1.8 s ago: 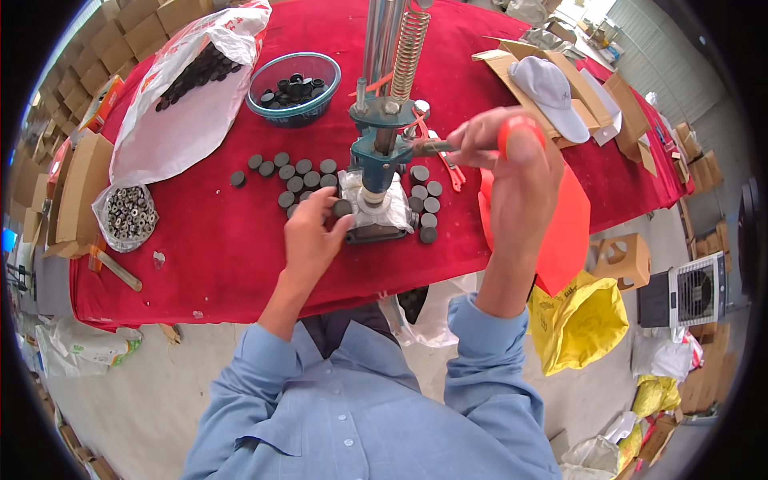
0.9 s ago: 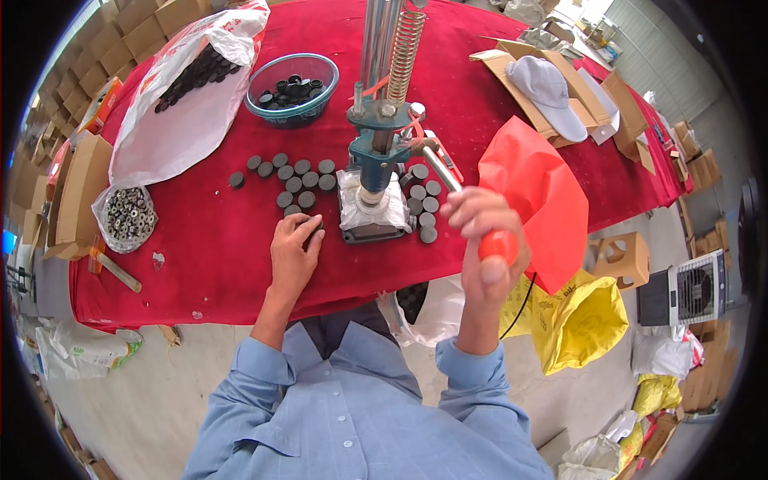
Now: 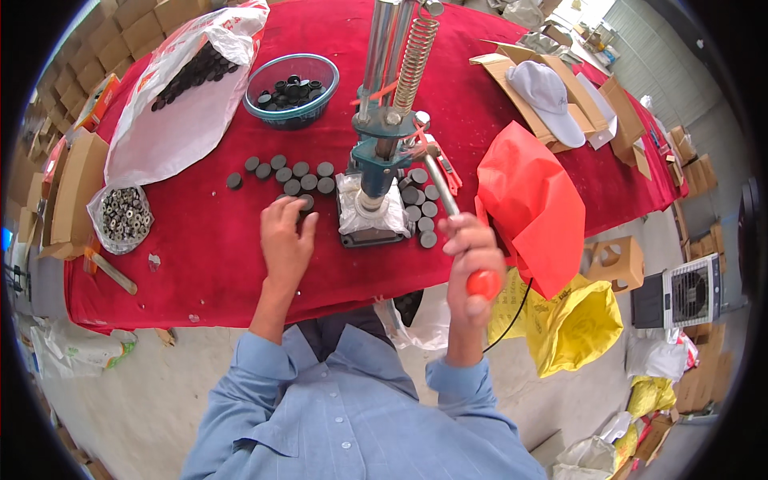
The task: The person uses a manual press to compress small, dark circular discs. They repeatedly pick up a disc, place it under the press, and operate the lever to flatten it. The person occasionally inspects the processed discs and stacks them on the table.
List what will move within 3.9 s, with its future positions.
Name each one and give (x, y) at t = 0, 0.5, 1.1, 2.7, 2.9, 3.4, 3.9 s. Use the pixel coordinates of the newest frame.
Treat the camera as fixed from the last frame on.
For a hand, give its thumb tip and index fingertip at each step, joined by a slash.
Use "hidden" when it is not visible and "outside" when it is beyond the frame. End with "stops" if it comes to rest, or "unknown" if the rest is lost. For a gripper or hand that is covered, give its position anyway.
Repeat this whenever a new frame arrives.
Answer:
press lever with red knob: (482, 284) (474, 291) (523, 138) (521, 162) (502, 247) (490, 269) (518, 147)
dark round disc: (292, 217) (293, 219) (353, 208) hidden hidden hidden hidden
dark round disc: (283, 202) (283, 202) (283, 202) (362, 207) (361, 209) hidden hidden
dark round disc: (306, 203) (306, 203) (306, 203) (306, 203) (306, 203) (304, 206) (362, 207)
left hand: (312, 217)/(302, 201) (299, 228)/(290, 211) (360, 217)/(349, 191) (373, 211)/(358, 179) (371, 210)/(353, 178) (312, 208)/(305, 192) (375, 209)/(359, 181)
right hand: (479, 300)/(458, 260) (466, 308)/(449, 273) (510, 128)/(497, 107) (498, 152)/(496, 131) (484, 251)/(488, 217) (468, 276)/(474, 243) (493, 137)/(487, 122)

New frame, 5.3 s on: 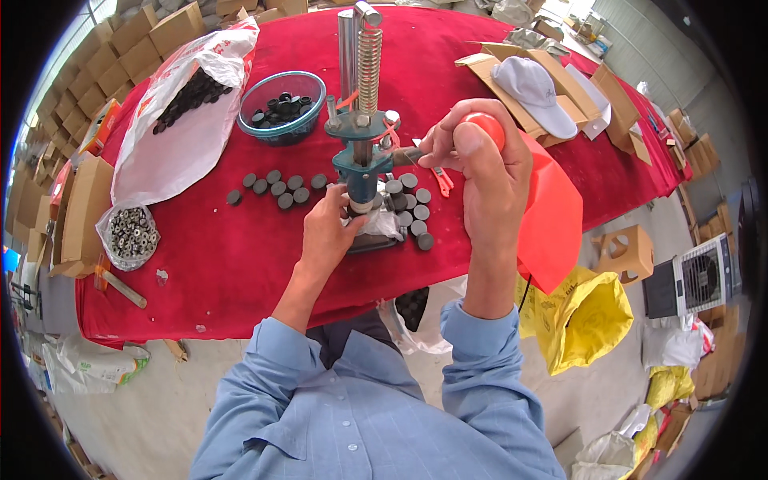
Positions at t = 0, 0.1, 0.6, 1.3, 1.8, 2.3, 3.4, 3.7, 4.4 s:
press lever with red knob: (481, 133) (482, 133) (459, 294) (470, 268) (487, 162) (461, 289) (474, 270) (460, 285) (484, 112)
dark round disc: (319, 181) (319, 181) (324, 183) (339, 206) (355, 212) hidden hidden hidden hidden
dark round disc: (286, 200) (286, 200) (286, 200) (286, 200) (286, 200) hidden hidden (285, 202) (347, 209)
left hand: (366, 220)/(347, 188) (371, 217)/(351, 184) (324, 190)/(326, 173) (345, 217)/(333, 194) (366, 217)/(354, 190) (323, 205)/(321, 189) (335, 209)/(316, 190) (287, 208)/(274, 194) (360, 218)/(342, 191)
right hand: (457, 123)/(446, 118) (457, 124)/(448, 119) (445, 306)/(441, 276) (453, 277)/(449, 250) (468, 156)/(455, 145) (447, 302)/(442, 274) (456, 289)/(446, 254) (445, 301)/(437, 274) (468, 98)/(441, 116)

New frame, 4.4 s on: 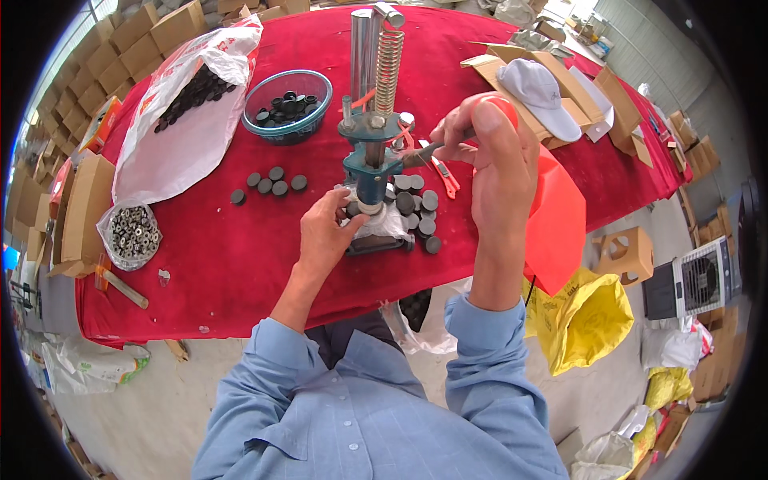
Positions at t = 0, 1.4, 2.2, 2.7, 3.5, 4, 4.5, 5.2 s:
press lever with red knob: (498, 116) (487, 261) (499, 222) (492, 245) (467, 295) (498, 211) (499, 137) (468, 295)
dark round disc: (299, 182) (349, 219) (362, 216) hidden hidden hidden hidden hidden
dark round disc: (280, 188) (280, 188) (280, 188) (280, 188) (286, 199) (290, 204) (361, 211) hidden
left hand: (366, 218)/(348, 191) (356, 226)/(337, 193) (380, 220)/(358, 184) (360, 225)/(350, 188) (291, 199)/(283, 184) (294, 213)/(289, 197) (372, 222)/(360, 190) (281, 188)/(269, 172)
right hand: (484, 102)/(454, 119) (484, 285)/(464, 238) (499, 238)/(493, 194) (484, 264)/(481, 220) (458, 314)/(458, 279) (481, 216)/(474, 188) (482, 125)/(469, 120) (462, 313)/(454, 279)

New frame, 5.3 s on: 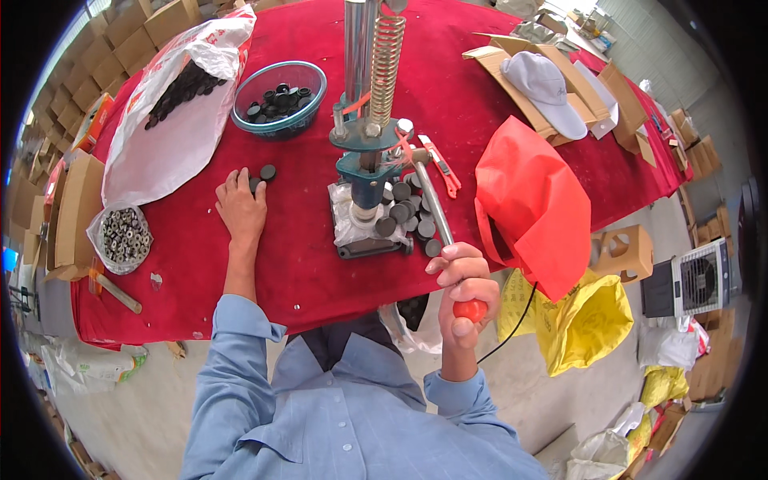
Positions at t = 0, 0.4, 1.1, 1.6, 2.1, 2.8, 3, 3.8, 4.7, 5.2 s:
press lever with red knob: (469, 308) (472, 310) (522, 188) (472, 311) (500, 282) (496, 283) (472, 309) (521, 203) (477, 305) (517, 150)
dark round disc: (254, 185) (251, 192) (360, 215) hidden hidden hidden hidden hidden hidden hidden
dark round disc: (268, 173) (268, 173) (268, 173) (287, 188) (307, 203) hidden hidden hidden hidden hidden
dark round disc: (229, 194) (229, 194) (229, 194) (229, 194) (229, 194) (229, 194) (230, 193) (360, 214) hidden hidden
dark round disc: (245, 177) (245, 177) (245, 177) (245, 177) (245, 177) (245, 177) (245, 177) (245, 177) (258, 186) (359, 215)
left hand: (258, 182)/(246, 168) (271, 198)/(265, 181) (372, 217)/(355, 183) (290, 178)/(282, 159) (315, 210)/(303, 184) (321, 199)/(306, 177) (235, 192)/(225, 176) (377, 217)/(358, 183) (271, 191)/(262, 173) (374, 220)/(358, 185)
right hand: (462, 328)/(454, 292) (462, 326)/(455, 291) (499, 184)/(483, 167) (458, 328)/(451, 295) (479, 298)/(467, 265) (480, 304)/(465, 266) (457, 330)/(447, 299) (500, 210)/(476, 189) (463, 319)/(451, 284) (505, 146)/(476, 155)

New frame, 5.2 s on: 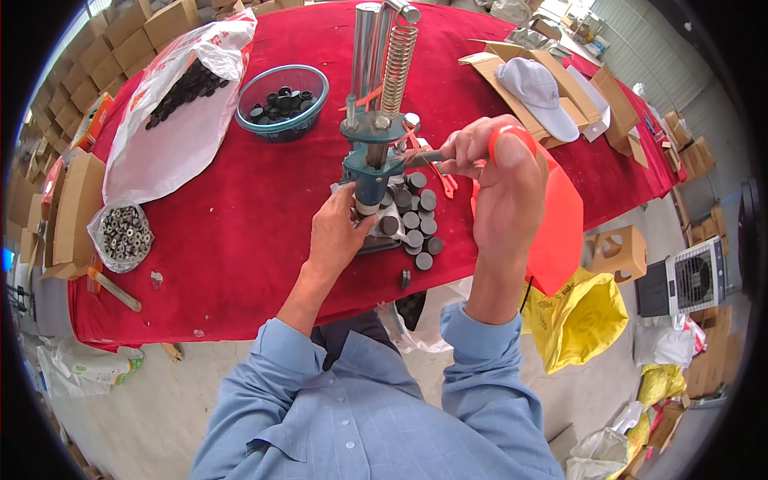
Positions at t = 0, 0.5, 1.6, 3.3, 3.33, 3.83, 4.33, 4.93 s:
press lever with red knob: (511, 145) (472, 295) (503, 114) (454, 71) stops
dark round disc: (360, 214) hidden (345, 241) (352, 302) (352, 303) (347, 311) (346, 309) (340, 307)
left hand: (373, 220)/(358, 186) (364, 225)/(346, 190) (353, 247)/(343, 216) (350, 313)/(341, 290) (349, 312)/(342, 291) (346, 316)/(333, 303) (349, 314)/(338, 303) (342, 292)/(345, 289)
right hand: (500, 143)/(473, 153) (466, 311)/(450, 282) (468, 117)/(451, 123) (359, 309)/(357, 289) (358, 310)/(357, 289) (352, 316)/(352, 296) (353, 314)/(351, 296) (398, 285)/(414, 272)

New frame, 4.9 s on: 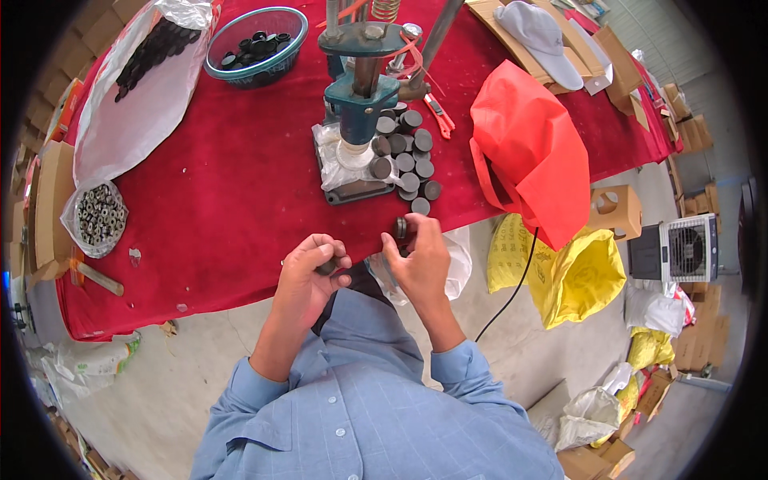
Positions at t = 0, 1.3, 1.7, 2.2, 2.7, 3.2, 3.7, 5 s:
press lever with red knob: (454, 4) (454, 4) (454, 4) (454, 4) (542, 117) (482, 247) outside outside
dark round disc: (328, 265) (319, 304) (320, 267) hidden hidden hidden hidden (297, 261)
dark round disc: (401, 229) (358, 274) (353, 235) (347, 163) (349, 160) (346, 159) (327, 207) (348, 239)
left hand: (329, 247)/(333, 243) (343, 282)/(343, 265) (352, 250)/(347, 216) (354, 163)/(342, 141) (361, 166)/(342, 138) (359, 165)/(342, 140) (321, 220)/(328, 189) (341, 246)/(336, 229)
right hand: (391, 235)/(408, 219) (361, 281)/(359, 259) (361, 235)/(361, 219) (479, 9)/outside (560, 111)/(526, 80) (488, 245)/(467, 226) outside (357, 244)/(355, 218)

